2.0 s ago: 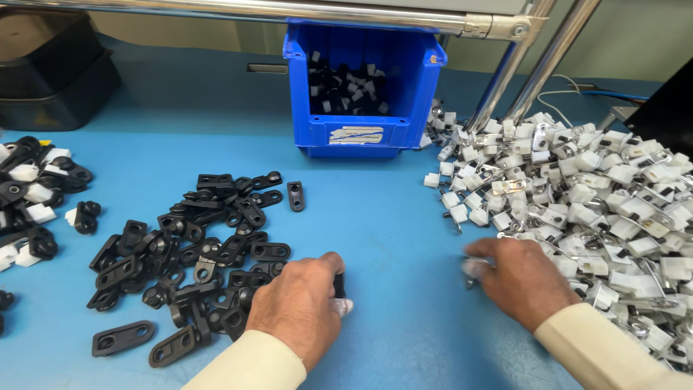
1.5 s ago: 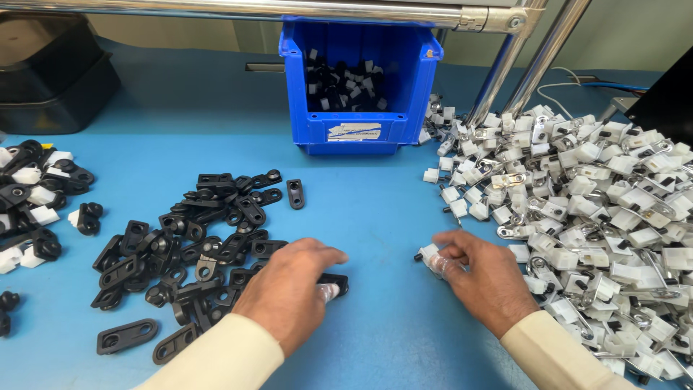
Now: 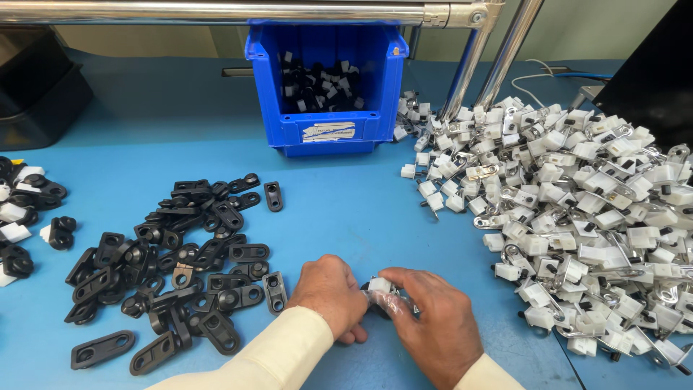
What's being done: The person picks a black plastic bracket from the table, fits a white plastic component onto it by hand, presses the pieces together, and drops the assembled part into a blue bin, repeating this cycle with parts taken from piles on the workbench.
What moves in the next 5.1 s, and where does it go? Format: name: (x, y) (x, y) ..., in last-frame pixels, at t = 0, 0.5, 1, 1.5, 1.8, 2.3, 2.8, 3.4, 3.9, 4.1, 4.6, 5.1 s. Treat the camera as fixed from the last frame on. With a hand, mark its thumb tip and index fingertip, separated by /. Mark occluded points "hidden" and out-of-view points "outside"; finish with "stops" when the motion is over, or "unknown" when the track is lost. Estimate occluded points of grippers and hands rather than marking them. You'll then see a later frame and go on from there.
black plastic bracket: (374, 301) (377, 296) (381, 292) (380, 290) (379, 296) (370, 299) (362, 302) (359, 296) (357, 297) (356, 298) (359, 299) (354, 293)
white plastic component with metal tab: (380, 288) (380, 288) (381, 273) (385, 272) (377, 278) (361, 276) (359, 286) (360, 277) stops
left hand: (359, 299)/(354, 302) (362, 277)/(362, 287) (377, 294)/(366, 305) (372, 285)/(358, 288) (355, 294)/(352, 296) (345, 285)/(343, 302) (337, 281)/(343, 295) (334, 290)/(343, 288) (354, 291)/(345, 312) (343, 288)/(349, 303) (346, 290)/(348, 295) (360, 295)/(349, 317)
right hand: (384, 299)/(387, 274) (384, 294)/(379, 276) (395, 283)/(378, 263) (389, 276)/(380, 258) (386, 289)/(376, 263) (371, 286)/(358, 253) (364, 293)/(356, 281) (367, 284)/(355, 256) (366, 280)/(354, 267) (363, 278)/(356, 266) (364, 280)/(355, 259) (369, 282)/(353, 261)

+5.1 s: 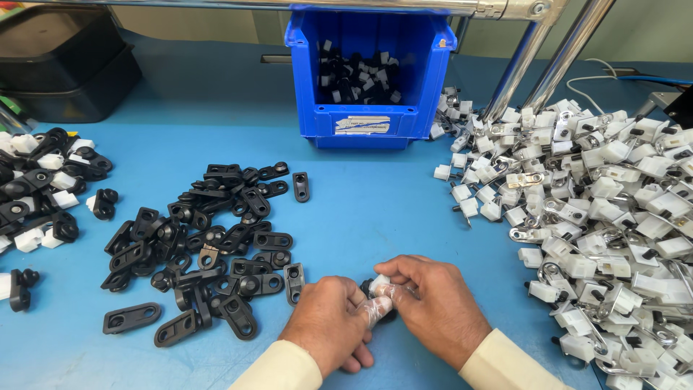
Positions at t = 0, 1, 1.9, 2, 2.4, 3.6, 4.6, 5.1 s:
white plastic component with metal tab: (380, 286) (381, 286) (381, 280) (382, 280) (380, 291) (374, 303) (368, 293) (367, 289)
left hand: (382, 303)/(368, 324) (364, 299)/(368, 314) (371, 300)/(368, 261) (366, 307)/(368, 258) (383, 322)/(368, 268) (377, 319)/(380, 286) (376, 301)/(365, 276) (380, 297)/(364, 277)
right hand: (393, 289)/(377, 265) (383, 291)/(376, 272) (387, 286)/(384, 262) (384, 284)/(381, 272) (378, 283)/(383, 282) (384, 307)/(389, 311) (398, 290)/(384, 303) (393, 288)/(387, 308)

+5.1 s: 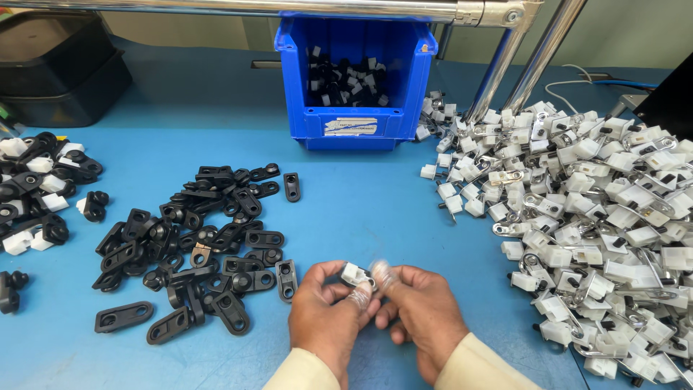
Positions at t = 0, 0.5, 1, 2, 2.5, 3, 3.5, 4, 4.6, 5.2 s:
black plastic bracket: (360, 281) (383, 279) (379, 270) (381, 271) (373, 270) (383, 291) (384, 288) (377, 288) (379, 288) (386, 327)
white plastic component with metal tab: (355, 276) (381, 279) (380, 272) (382, 270) (373, 271) (385, 291) (387, 289) (380, 289) (379, 288) (389, 325)
left hand: (368, 283)/(353, 266) (368, 276)/(371, 279) (376, 275)/(373, 279) (375, 276)/(374, 284) (369, 273)/(367, 284) (383, 294)/(375, 294) (387, 293)/(380, 294) (383, 292)/(376, 296) (382, 290)/(379, 296) (385, 328)/(378, 331)
right hand: (380, 274)/(375, 294) (393, 246)/(384, 268) (394, 262)/(386, 273) (389, 267)/(385, 284) (387, 288)/(383, 267) (385, 272)/(387, 277) (387, 264)/(388, 275) (395, 271)/(390, 276) (400, 260)/(387, 275) (384, 307)/(378, 315)

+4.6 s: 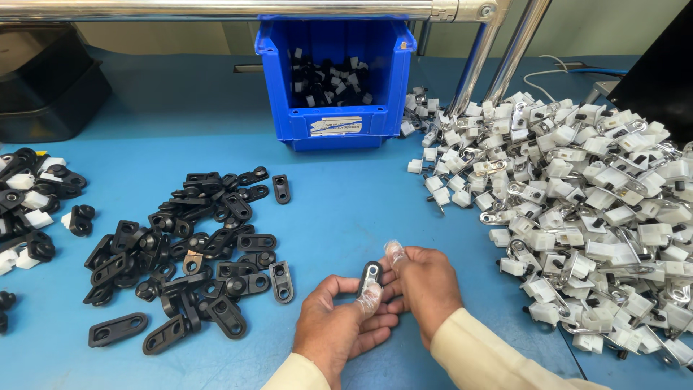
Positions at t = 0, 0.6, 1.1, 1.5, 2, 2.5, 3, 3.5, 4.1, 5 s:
black plastic bracket: (370, 281) (379, 317) hidden hidden hidden hidden hidden hidden hidden hidden
white plastic component with metal tab: (370, 281) (382, 315) hidden hidden hidden hidden hidden hidden hidden hidden
black plastic bracket: (281, 282) (281, 282) (277, 281) (279, 285) (328, 298) (324, 298) (332, 292) (341, 294) (340, 291) (339, 286)
white plastic component with metal tab: hidden hidden (410, 183) (381, 193) (374, 226) (368, 241) (365, 253) (339, 275) (326, 284) (335, 273)
left hand: (374, 282)/(371, 289) (378, 318)/(372, 322) (254, 286)/(246, 275) (251, 285)/(252, 272) (305, 293)/(305, 279) (305, 292)/(300, 283) (309, 285)/(300, 285) (311, 292)/(304, 291) (311, 280)/(313, 294) (342, 290)/(328, 314)
right hand: (390, 253)/(379, 268) (377, 299)/(372, 307) (408, 177)/(411, 160) (399, 228)/(394, 211) (375, 227)/(381, 209) (362, 242)/(370, 216) (358, 258)/(367, 237) (337, 284)/(342, 259) (336, 293)/(325, 273) (339, 274)/(332, 264)

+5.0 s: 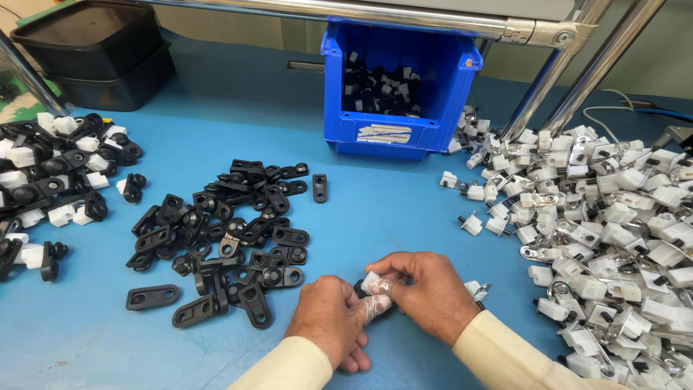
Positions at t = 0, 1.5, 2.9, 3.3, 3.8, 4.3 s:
black plastic bracket: (370, 297) (374, 307) (372, 299) (358, 296) (348, 298) (342, 311)
white plastic component with metal tab: (372, 284) (375, 294) (381, 293) (370, 289) (355, 294) (340, 312)
left hand: (381, 304)/(363, 326) (376, 312)/(368, 279) (381, 316)/(368, 277) (368, 311)/(357, 280) (362, 310)/(348, 277) (347, 333)/(347, 291)
right hand: (378, 286)/(371, 275) (385, 301)/(379, 280) (378, 287)/(381, 288) (368, 288)/(367, 286) (369, 292)/(365, 278) (349, 314)/(353, 315)

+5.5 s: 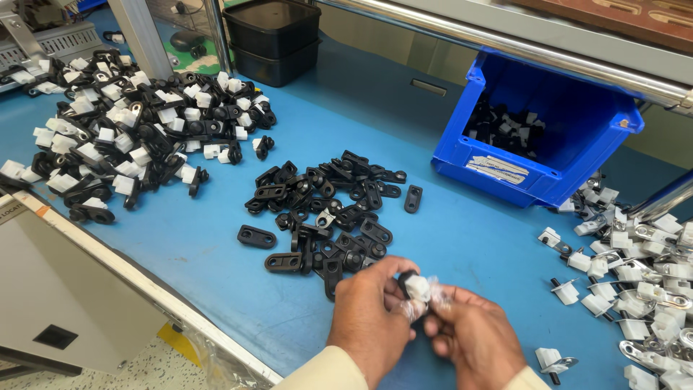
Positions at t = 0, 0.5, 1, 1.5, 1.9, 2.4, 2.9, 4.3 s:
black plastic bracket: (409, 288) (406, 268) (409, 277) (415, 292) (433, 269) (448, 255) (444, 271) (457, 285)
white plastic component with metal tab: (418, 289) (412, 267) (415, 277) (420, 295) (434, 268) (447, 253) (447, 272) (456, 286)
left hand: (416, 305)/(419, 272) (419, 278)/(413, 256) (421, 288)/(415, 268) (429, 297)/(415, 277) (427, 270)/(423, 266) (445, 256)/(443, 263) (454, 279)/(441, 284) (460, 288)/(451, 291)
right hand: (435, 299)/(424, 292) (437, 272)/(430, 274) (436, 277)/(428, 277) (439, 286)/(431, 290) (477, 244)/(451, 257) (461, 267)/(450, 266) (458, 266)/(449, 275) (474, 257)/(458, 269)

